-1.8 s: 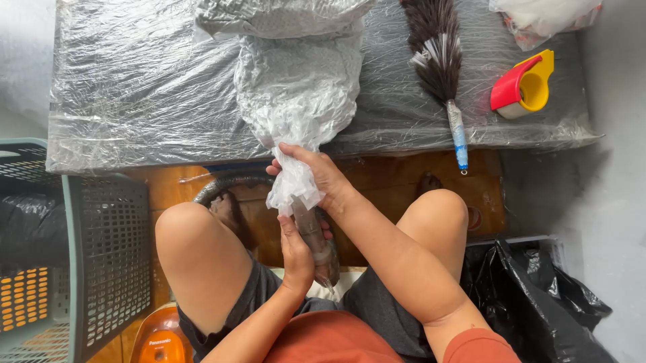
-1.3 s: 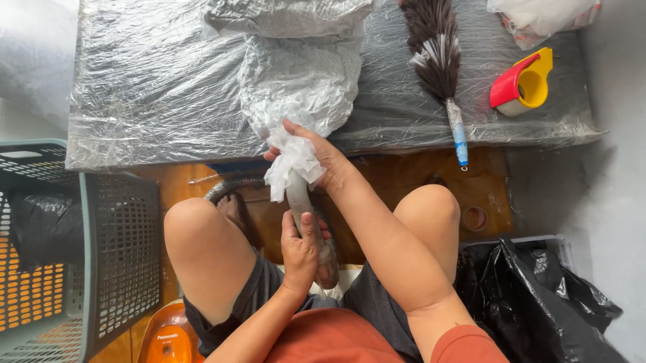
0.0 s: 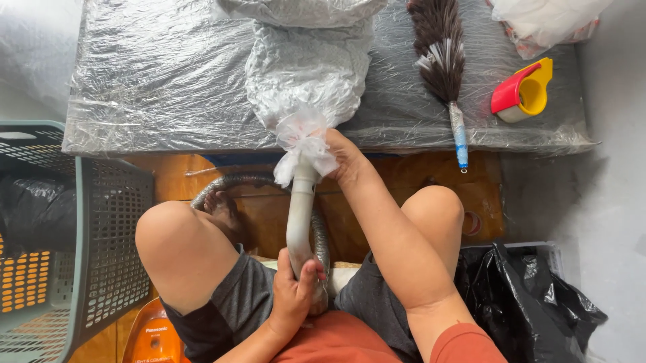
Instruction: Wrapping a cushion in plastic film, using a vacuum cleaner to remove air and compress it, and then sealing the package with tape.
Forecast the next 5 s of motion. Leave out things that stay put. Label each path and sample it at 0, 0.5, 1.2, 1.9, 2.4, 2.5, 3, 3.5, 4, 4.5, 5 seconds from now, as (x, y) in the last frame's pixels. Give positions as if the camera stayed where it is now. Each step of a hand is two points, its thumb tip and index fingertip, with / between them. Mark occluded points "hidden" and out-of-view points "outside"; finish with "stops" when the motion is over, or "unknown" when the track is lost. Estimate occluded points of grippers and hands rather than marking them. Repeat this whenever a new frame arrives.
cushion in white plastic bag: (307, 63) (307, 61) (308, 60) (309, 62) (309, 67) (310, 64) (305, 62) (313, 82) (310, 73) (312, 59) (308, 47)
grey vacuum hose with nozzle: (300, 247) (247, 239) (288, 214) (298, 165) (279, 166) (280, 168) (285, 168) stops
left hand: (311, 262)/(310, 264) (246, 244)/(260, 236) (280, 204)/(286, 214) (332, 149)/(339, 157) (338, 145)/(344, 150) (339, 146)/(344, 150) (324, 159)/(328, 162) (138, 347)/outside outside (170, 338)/(164, 349) (263, 84)/(255, 111)
right hand: (296, 131)/(299, 134) (286, 127)/(303, 133) (329, 159)/(337, 160) (327, 161)/(338, 166) (331, 159)/(342, 164) (333, 156)/(345, 162) (332, 154)/(346, 156) (349, 152)/(359, 148) (345, 153)/(354, 149) (341, 159)/(345, 159) (339, 149)/(347, 153)

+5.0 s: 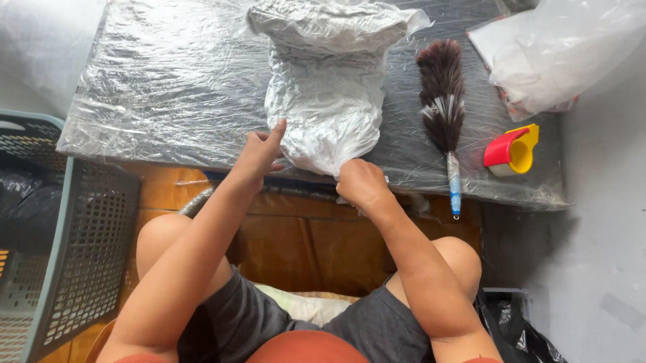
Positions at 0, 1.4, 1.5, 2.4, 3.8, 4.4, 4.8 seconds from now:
cushion in white plastic bag: (327, 86) (354, 83) (355, 82) (322, 64) (331, 73) stops
left hand: (285, 117)/(269, 138) (288, 69)/(309, 78) (302, 69)/(326, 75) (376, 149)/(357, 100) (312, 95)/(311, 114) (336, 177)/(326, 176) (335, 172)/(332, 175)
right hand: (343, 183)/(350, 187) (327, 168)/(348, 171) (331, 172)/(353, 175) (311, 165)/(320, 170) (334, 160)/(353, 158) (331, 177)/(339, 180) (333, 175)/(346, 179)

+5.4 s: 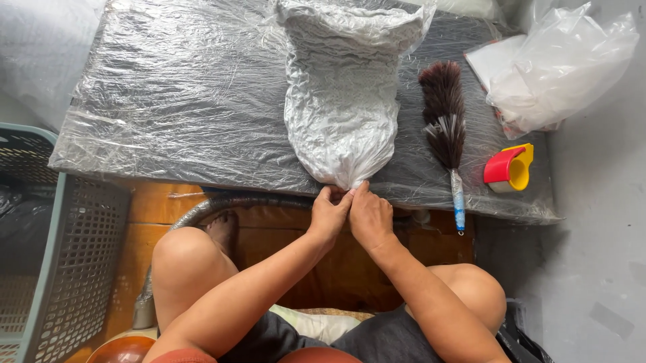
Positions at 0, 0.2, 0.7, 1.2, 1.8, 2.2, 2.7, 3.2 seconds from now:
cushion in white plastic bag: (343, 89) (343, 88) (343, 90) (344, 97) (343, 102) (353, 116) (351, 137) (350, 149)
left hand: (355, 190)/(347, 191) (353, 188)/(346, 190) (356, 189)/(348, 191) (355, 196)/(359, 197) (351, 195)/(351, 197) (341, 192)/(344, 193) stops
right hand: (357, 197)/(369, 186) (352, 201)/(363, 184) (357, 209)/(360, 192) (352, 209)/(355, 204) (341, 234)/(345, 220) (388, 184)/(388, 192) (486, 254)/(484, 252) (512, 295)/(501, 287)

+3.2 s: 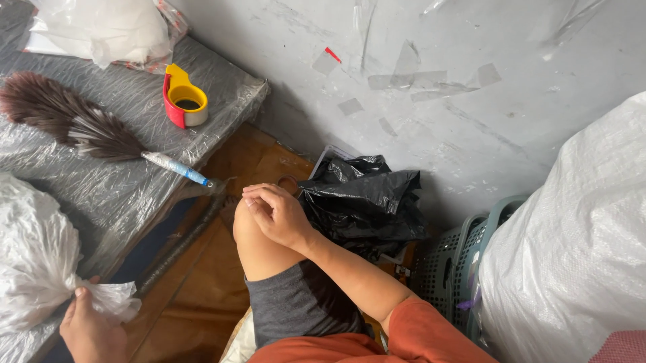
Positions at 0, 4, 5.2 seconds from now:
cushion in white plastic bag: (30, 257) (50, 257) (51, 257)
left hand: (80, 288)/(97, 279) (87, 294)/(104, 291) (97, 293)/(108, 294)
right hand: (247, 201)/(246, 199) (395, 104)/(394, 107) (399, 73)/(401, 88)

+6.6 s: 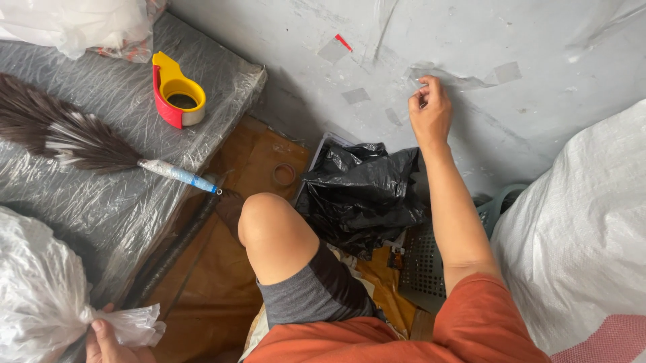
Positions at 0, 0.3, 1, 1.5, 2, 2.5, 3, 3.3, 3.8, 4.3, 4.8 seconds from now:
cushion in white plastic bag: (35, 284) (38, 284) (43, 281) (45, 283) (45, 282) (48, 284) (40, 279) (44, 281) (41, 280) (34, 282) (36, 282)
strip of clear tape: (422, 75) (425, 77) (429, 73) (435, 75) (440, 77) (446, 78) (434, 74) (436, 77) (429, 70) (421, 62) (404, 79)
right hand: (419, 97)/(420, 82) (429, 96)/(423, 54) (433, 105)/(447, 63) (443, 112)/(450, 79) (459, 109)/(457, 78) (469, 107)/(466, 82) (440, 106)/(429, 75) (448, 104)/(432, 94) (437, 58)/(450, 52) (428, 49)/(426, 55) (389, 81)/(387, 84)

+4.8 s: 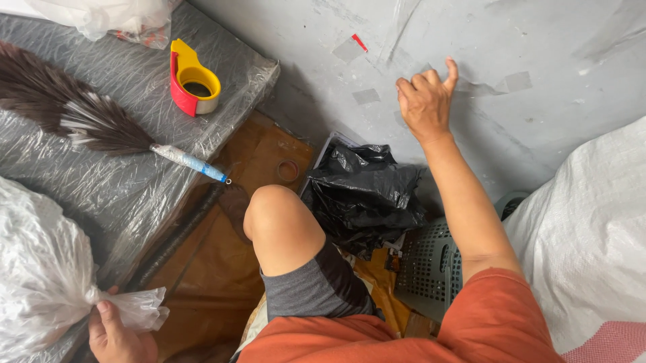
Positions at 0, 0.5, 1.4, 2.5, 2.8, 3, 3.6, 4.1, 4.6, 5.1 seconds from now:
cushion in white plastic bag: (38, 262) (38, 261) (38, 263) outside outside outside outside outside outside outside
strip of clear tape: (416, 83) (422, 90) (411, 85) (200, 215) (140, 281) (121, 288) (117, 287) (135, 280) (103, 303) (142, 277)
left hand: (100, 303)/(109, 293) (102, 303)/(113, 291) (101, 302)/(109, 292) (95, 318)/(115, 304) (100, 311)/(121, 298) (103, 309)/(123, 297) (93, 316)/(128, 297) (84, 317)/(123, 303) (75, 322)/(111, 309) (97, 318)/(120, 307)
right hand: (401, 85)/(399, 87) (406, 101)/(414, 100) (399, 92)/(393, 89) (216, 208)/(212, 201) (148, 271)/(147, 262) (124, 281)/(126, 270) (120, 286)/(128, 273) (140, 260)/(139, 241) (108, 292)/(103, 287) (146, 266)/(142, 268)

